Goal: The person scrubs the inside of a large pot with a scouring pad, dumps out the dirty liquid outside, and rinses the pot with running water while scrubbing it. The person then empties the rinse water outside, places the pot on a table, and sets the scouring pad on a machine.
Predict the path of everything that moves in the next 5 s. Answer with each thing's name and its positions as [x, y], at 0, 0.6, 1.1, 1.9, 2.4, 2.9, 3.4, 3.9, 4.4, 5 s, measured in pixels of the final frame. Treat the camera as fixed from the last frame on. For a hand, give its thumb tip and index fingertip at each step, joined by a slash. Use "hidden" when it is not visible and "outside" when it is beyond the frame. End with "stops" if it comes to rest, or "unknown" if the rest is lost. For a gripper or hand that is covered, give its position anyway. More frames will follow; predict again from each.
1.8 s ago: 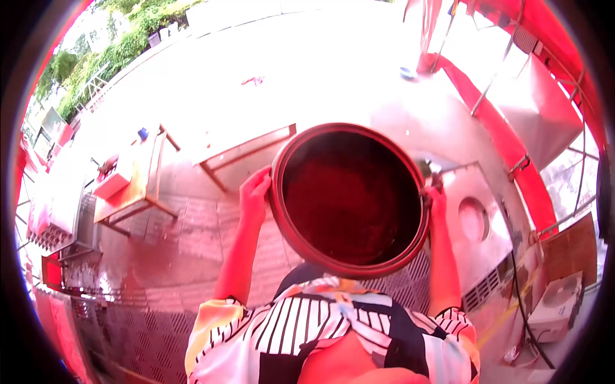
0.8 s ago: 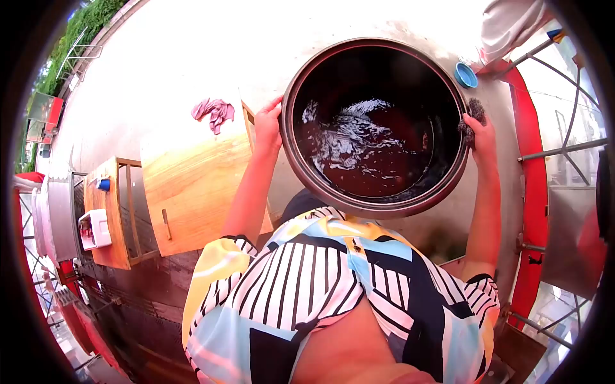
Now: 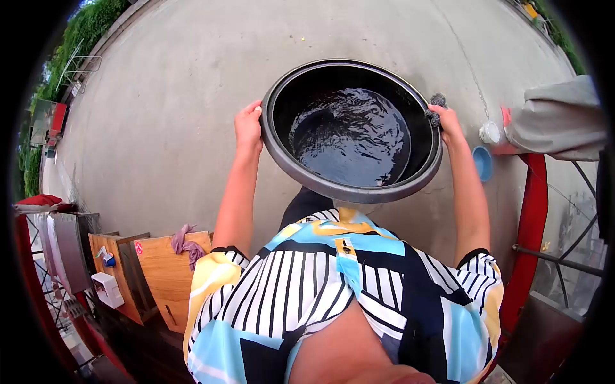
large metal pot with black interior: [352, 131] outside outside outside outside outside outside outside outside hidden
steel wool scouring pad: [436, 108] [414, 7] outside outside outside outside outside outside outside hidden
left hand: [259, 107]/[264, 100] outside outside outside outside outside outside outside outside unknown
right hand: [429, 106]/[429, 107] [410, 4]/[410, 6] outside outside outside outside outside outside outside unknown

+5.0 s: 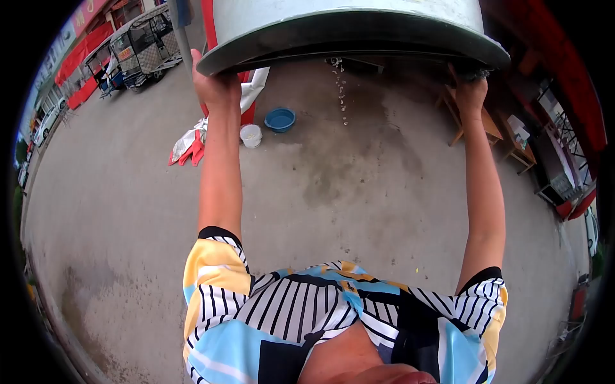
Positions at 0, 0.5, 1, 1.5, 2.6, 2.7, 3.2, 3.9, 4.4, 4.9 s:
large metal pot with black interior: [348, 29] [355, 48] [413, 78] [307, 203] [424, 91] [431, 94] [454, 88] [490, 105] [484, 110] [486, 110]
steel wool scouring pad: [473, 75] [468, 102] [462, 123] [451, 322] [495, 218] [497, 200] [505, 163] [510, 147] [509, 145] [499, 135]
left hand: [199, 57]/[211, 43] [174, 51]/[206, 49] [361, 100]/[354, 93] [295, 181]/[286, 179] [405, 79]/[405, 83] [417, 75]/[414, 77] [449, 74]/[448, 75] [488, 94]/[487, 96] [478, 101]/[475, 102] [484, 113]/[482, 112]
right hand: [451, 66]/[462, 61] [465, 62]/[475, 56] [463, 115]/[475, 114] [446, 315]/[446, 318] [495, 213]/[495, 217] [497, 197]/[496, 199] [505, 160]/[504, 163] [509, 145]/[509, 147] [508, 144]/[508, 146] [498, 134]/[498, 136]

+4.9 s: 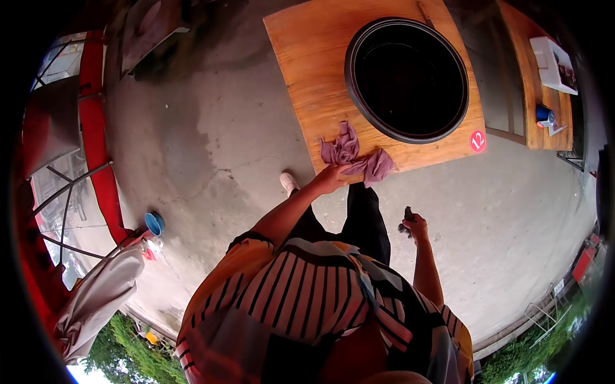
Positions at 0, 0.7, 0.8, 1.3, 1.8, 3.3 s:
steel wool scouring pad: [406, 222] [159, 162] [165, 158] [137, 174] [146, 12] hidden
left hand: [346, 182]/[349, 163] [157, 166]/[162, 156] [161, 162]/[164, 156] [136, 172]/[137, 170] [146, 10]/[147, 9] unknown
right hand: [403, 221]/[406, 217] [198, 156]/[201, 149] [243, 129]/[247, 132] [257, 50]/[269, 33] outside unknown

